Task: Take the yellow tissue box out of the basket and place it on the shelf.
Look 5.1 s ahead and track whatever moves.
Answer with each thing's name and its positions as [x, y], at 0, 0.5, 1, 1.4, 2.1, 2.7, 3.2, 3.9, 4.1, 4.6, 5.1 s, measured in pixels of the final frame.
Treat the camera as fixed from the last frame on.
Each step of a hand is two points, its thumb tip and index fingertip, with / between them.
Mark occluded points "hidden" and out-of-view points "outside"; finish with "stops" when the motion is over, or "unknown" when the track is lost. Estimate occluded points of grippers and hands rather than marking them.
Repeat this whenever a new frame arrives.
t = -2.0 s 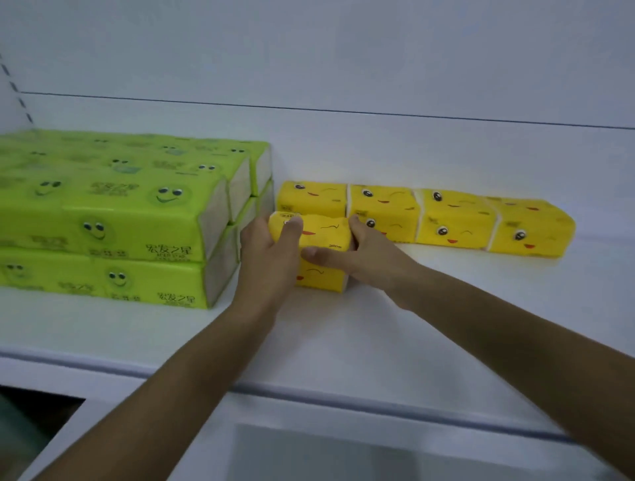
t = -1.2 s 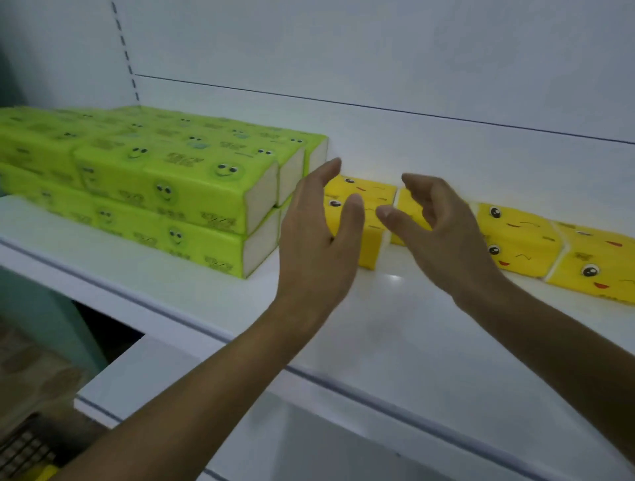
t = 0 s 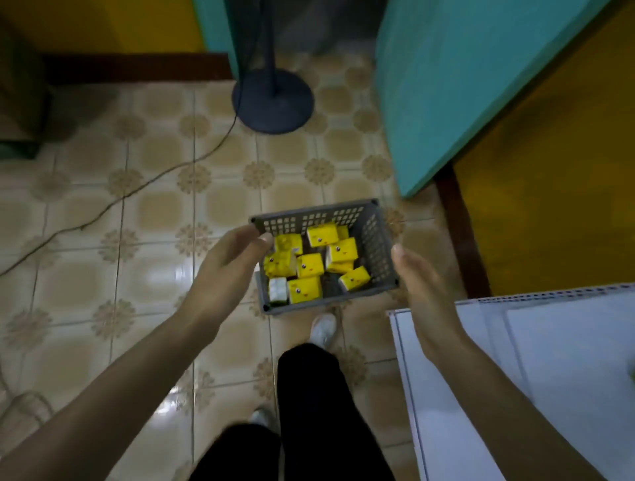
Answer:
yellow tissue pack: [305, 290] [305, 290] [306, 278] [315, 188] hidden hidden hidden hidden hidden hidden hidden
right hand: [393, 246]/[389, 240] [332, 247]/[329, 261] [307, 258]/[314, 262] [337, 174]/[333, 178] unknown

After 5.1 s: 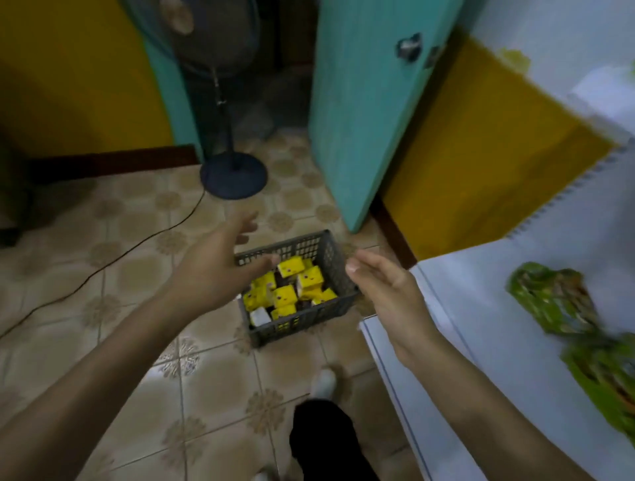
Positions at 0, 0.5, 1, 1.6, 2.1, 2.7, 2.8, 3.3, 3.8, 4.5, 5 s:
yellow tissue pack: [291, 267] [291, 267] [291, 263] [279, 200] [314, 172] outside outside hidden hidden hidden hidden
left hand: [280, 254]/[258, 204] [272, 254]/[264, 252] [290, 262]/[282, 266] [272, 193]/[265, 189] [312, 152]/[319, 134] outside unknown
right hand: [346, 264]/[349, 247] [315, 238]/[312, 243] [294, 257]/[301, 261] [282, 195]/[295, 208] [336, 180]/[340, 181] unknown

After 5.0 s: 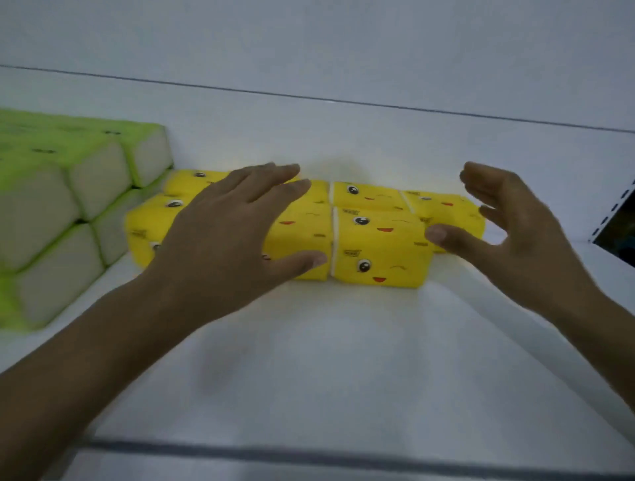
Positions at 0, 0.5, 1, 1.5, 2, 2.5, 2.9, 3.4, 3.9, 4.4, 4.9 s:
yellow tissue pack: outside outside outside outside outside outside hidden hidden hidden outside [534, 293]

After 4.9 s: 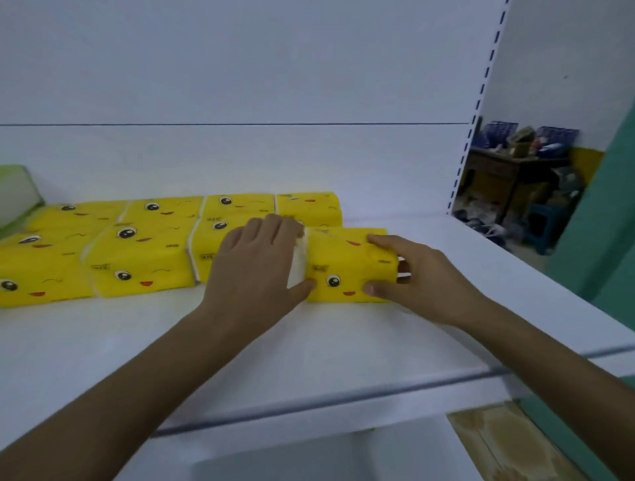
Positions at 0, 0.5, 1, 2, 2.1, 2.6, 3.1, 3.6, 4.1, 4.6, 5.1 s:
yellow tissue pack: [347, 264] [321, 239] [304, 246] stops
left hand: [306, 291]/[291, 242] [290, 257]/[277, 241] [173, 311]/[160, 246] unknown
right hand: [361, 288]/[364, 230] [330, 264]/[339, 203] [227, 282]/[237, 171] unknown

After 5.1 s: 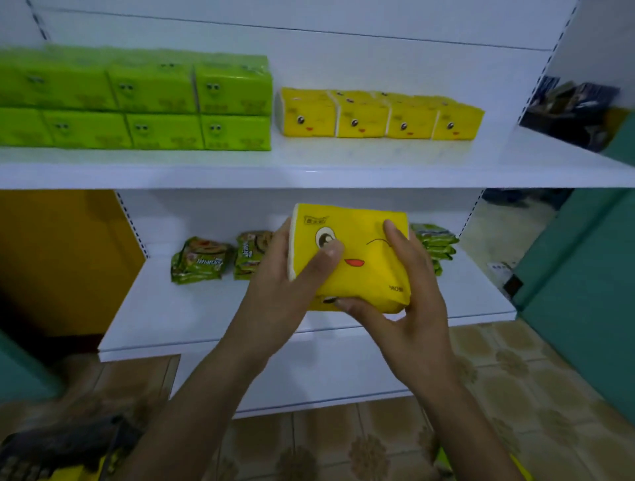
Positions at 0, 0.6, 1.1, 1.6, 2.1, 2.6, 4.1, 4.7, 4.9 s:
yellow tissue pack: [350, 258] [331, 122] [314, 123] stops
left hand: [340, 245]/[331, 218] [327, 127]/[291, 89] [315, 104]/[301, 96] [286, 132]/[267, 111] outside outside outside outside outside
right hand: [340, 295]/[390, 216] [323, 136]/[348, 94] [313, 131]/[326, 102] [327, 123]/[341, 90] [116, 293]/[85, 248] outside outside outside outside

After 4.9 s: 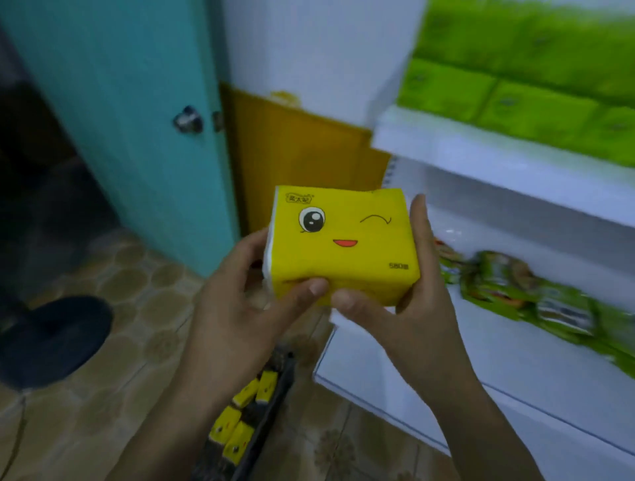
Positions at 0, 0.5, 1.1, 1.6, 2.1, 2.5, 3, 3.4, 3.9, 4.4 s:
yellow tissue pack: [341, 245] outside outside outside outside hidden hidden hidden hidden hidden
yellow tissue pack: [238, 442] [238, 442] [238, 442] [238, 442] [238, 442] [238, 442] [238, 442] [238, 442] [235, 446] [181, 398]
left hand: [324, 290]/[296, 230] outside outside outside outside [394, 450]/[315, 361] [96, 465]/[83, 446] [182, 464]/[184, 462] [224, 451]/[229, 450] [160, 416]/[153, 415]

